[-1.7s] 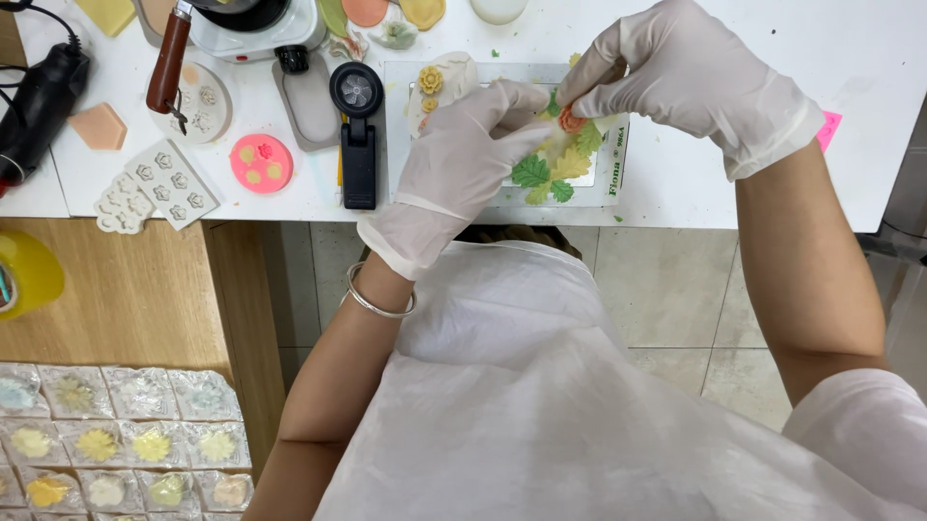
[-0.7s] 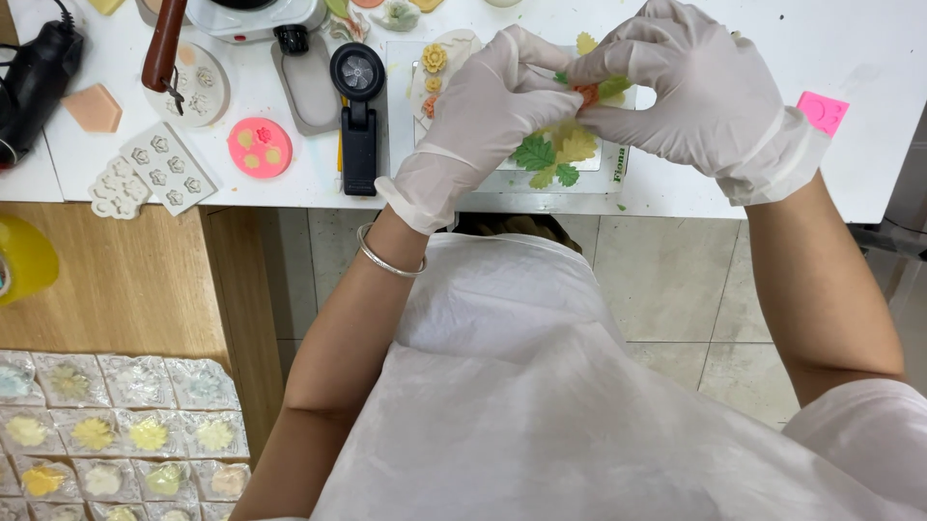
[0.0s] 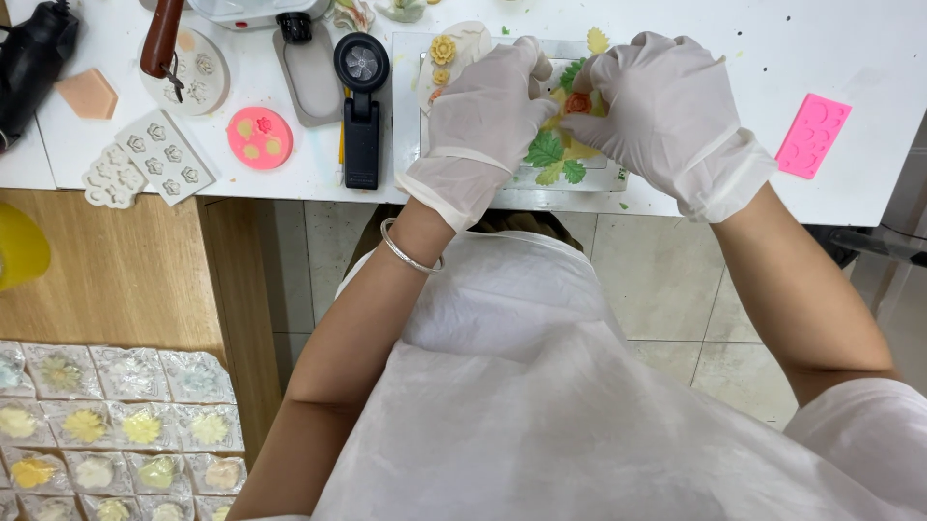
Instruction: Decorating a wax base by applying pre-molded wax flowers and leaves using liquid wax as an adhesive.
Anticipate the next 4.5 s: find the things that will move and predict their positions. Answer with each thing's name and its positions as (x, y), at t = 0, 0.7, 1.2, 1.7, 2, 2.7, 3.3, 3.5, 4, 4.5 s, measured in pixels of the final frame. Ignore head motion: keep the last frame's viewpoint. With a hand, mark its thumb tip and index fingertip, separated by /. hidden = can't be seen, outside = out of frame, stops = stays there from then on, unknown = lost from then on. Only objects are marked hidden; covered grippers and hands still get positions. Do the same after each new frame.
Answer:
orange wax rose: (577, 103) (645, 70) (650, 77) (640, 83) (609, 90) (561, 118) stops
yellow wax leaf: (557, 106) (558, 99) (557, 98) (556, 95) (530, 76) (541, 66) (539, 71) (541, 71) stops
left hand: (551, 103)/(538, 75) (567, 114)/(539, 78) (566, 116)/(539, 78) (557, 108)/(537, 88) (528, 81)/(517, 60) (535, 45)/(538, 43) (532, 42)/(529, 48) (538, 52)/(537, 55) (545, 36)/(527, 32) (446, 81)/(435, 17)
right hand: (566, 127)/(592, 98) (631, 88)/(659, 60) (640, 92)/(662, 65) (626, 99)/(648, 71) (605, 109)/(621, 84) (563, 128)/(574, 115) (587, 95)/(581, 87) (645, 47)/(631, 40) (698, 50)/(679, 39) (627, 93)/(624, 69)

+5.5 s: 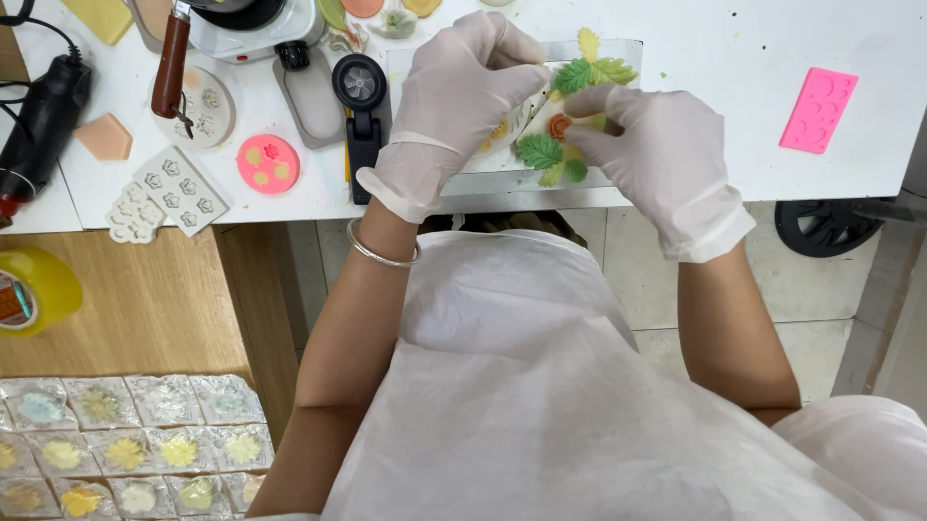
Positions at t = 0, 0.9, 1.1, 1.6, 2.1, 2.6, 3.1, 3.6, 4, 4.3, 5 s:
orange wax rose: (559, 126) (547, 111) (550, 116) (589, 65) (745, 49) (746, 50) (750, 62) (716, 95) (709, 97) stops
yellow wax flower: hidden (438, 140) (441, 134) (508, 113) (551, 104) (559, 101) (565, 107) (564, 104) (569, 98) (571, 94) (565, 118)
left hand: (535, 75)/(530, 63) (427, 128)/(436, 112) (430, 129)/(441, 109) (510, 133)/(510, 96) (547, 114)/(548, 93) (551, 112)/(539, 97) (551, 115)/(535, 87) (559, 110)/(540, 97) (562, 104)/(541, 94) (562, 102)/(538, 93) (551, 110)/(524, 97)
right hand: (574, 127)/(577, 107) (551, 121)/(560, 103) (557, 129)/(553, 100) (582, 80)/(597, 63) (742, 53)/(762, 58) (742, 50)/(768, 58) (743, 59)/(768, 61) (714, 88)/(734, 98) (707, 91)/(727, 101) stops

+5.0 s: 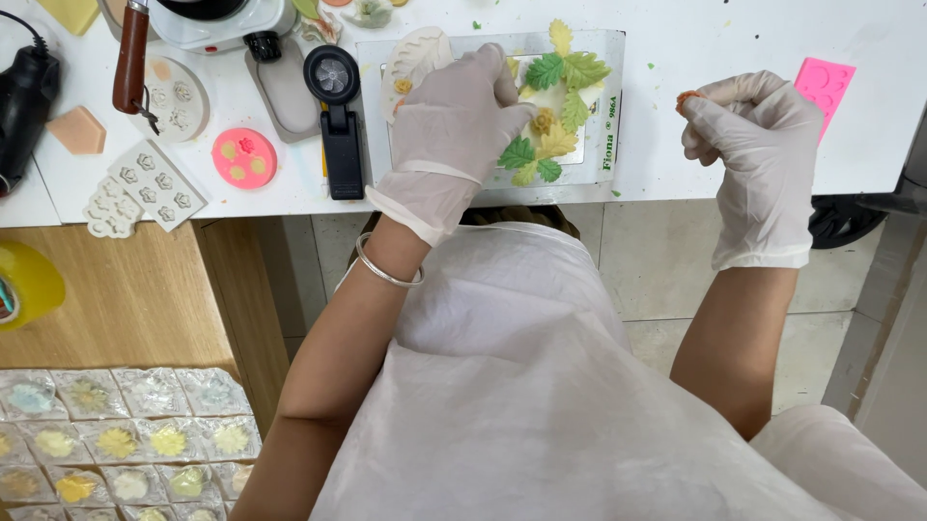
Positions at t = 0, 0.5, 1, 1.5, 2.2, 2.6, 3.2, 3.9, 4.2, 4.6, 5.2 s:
orange wax rose: (688, 100) (690, 99) (691, 98) (689, 97) (694, 98) (657, 118) (642, 120) (655, 89) stops
yellow wax flower: (543, 120) (544, 114) (537, 117) (539, 116) (468, 73) (425, 97) (420, 74) stops
left hand: (529, 112)/(500, 99) (539, 121)/(543, 109) (530, 116)/(529, 100) (533, 127)/(531, 118) (465, 86)/(449, 78) (424, 85)/(405, 88) (376, 90)/(364, 88) (290, 81)/outside outside outside outside
right hand: (689, 94)/(708, 102) (689, 93)/(710, 102) (690, 92)/(713, 99) (691, 90)/(711, 97) (698, 90)/(716, 96) (666, 110)/(663, 119) (650, 109)/(652, 119) (368, 289)/(374, 231) (330, 264)/(351, 249) (498, 83)/(489, 73) (643, 150)/(637, 148)

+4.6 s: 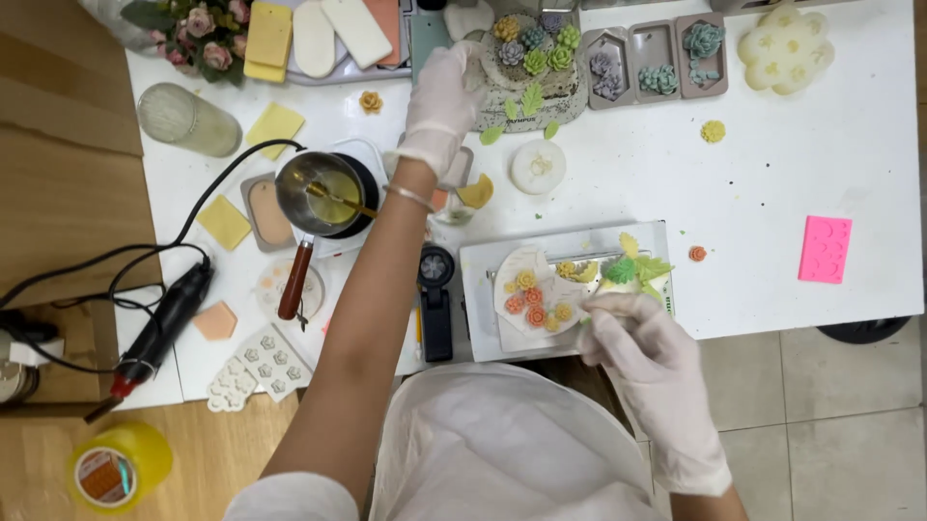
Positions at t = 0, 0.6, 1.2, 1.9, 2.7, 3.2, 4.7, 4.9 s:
purple-grey wax succulent: (511, 54) (559, 174) (610, 303) (618, 316) (626, 317) (628, 315) (610, 322) (606, 320)
left hand: (485, 93)/(477, 52) (524, 71)/(501, 68) (606, 319)/(598, 298) (608, 332)/(600, 306) (610, 320)/(595, 304) (621, 318)/(599, 304) (608, 324)/(586, 297) (606, 322)/(585, 300)
right hand: (593, 322)/(581, 310) (716, 360)/(708, 354) (758, 347)/(750, 341) (769, 354)/(761, 349) (753, 356)/(743, 349) (749, 354)/(738, 349) (741, 334)/(730, 329) (741, 328)/(730, 322)

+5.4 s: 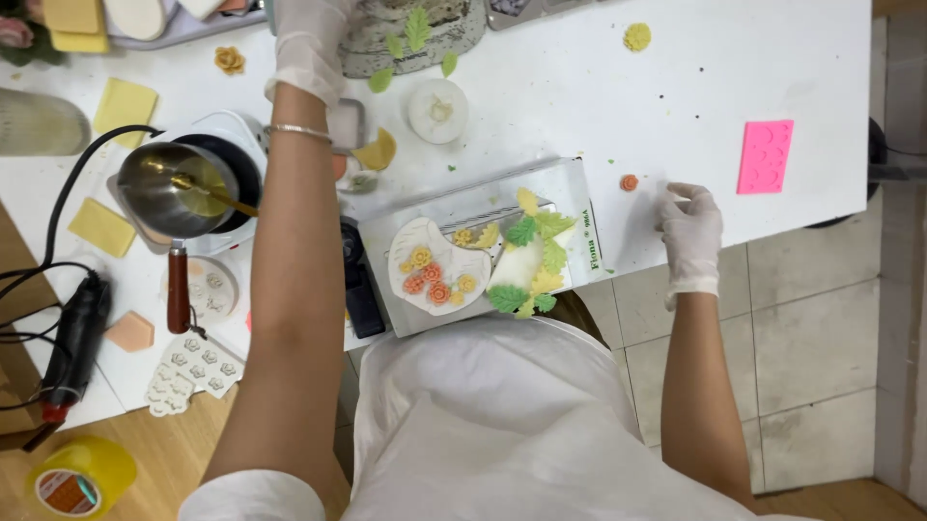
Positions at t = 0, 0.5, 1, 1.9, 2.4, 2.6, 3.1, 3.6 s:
orange wax rose: (629, 182) (628, 166) (523, 256) (531, 254) (542, 234) (544, 228) stops
right hand: (658, 201)/(668, 190) (611, 176)/(630, 163) (520, 257)/(541, 231) (658, 226)/(658, 226) (648, 229)/(648, 234) (647, 229)/(646, 232) (648, 231)/(646, 233) (653, 229)/(653, 229)

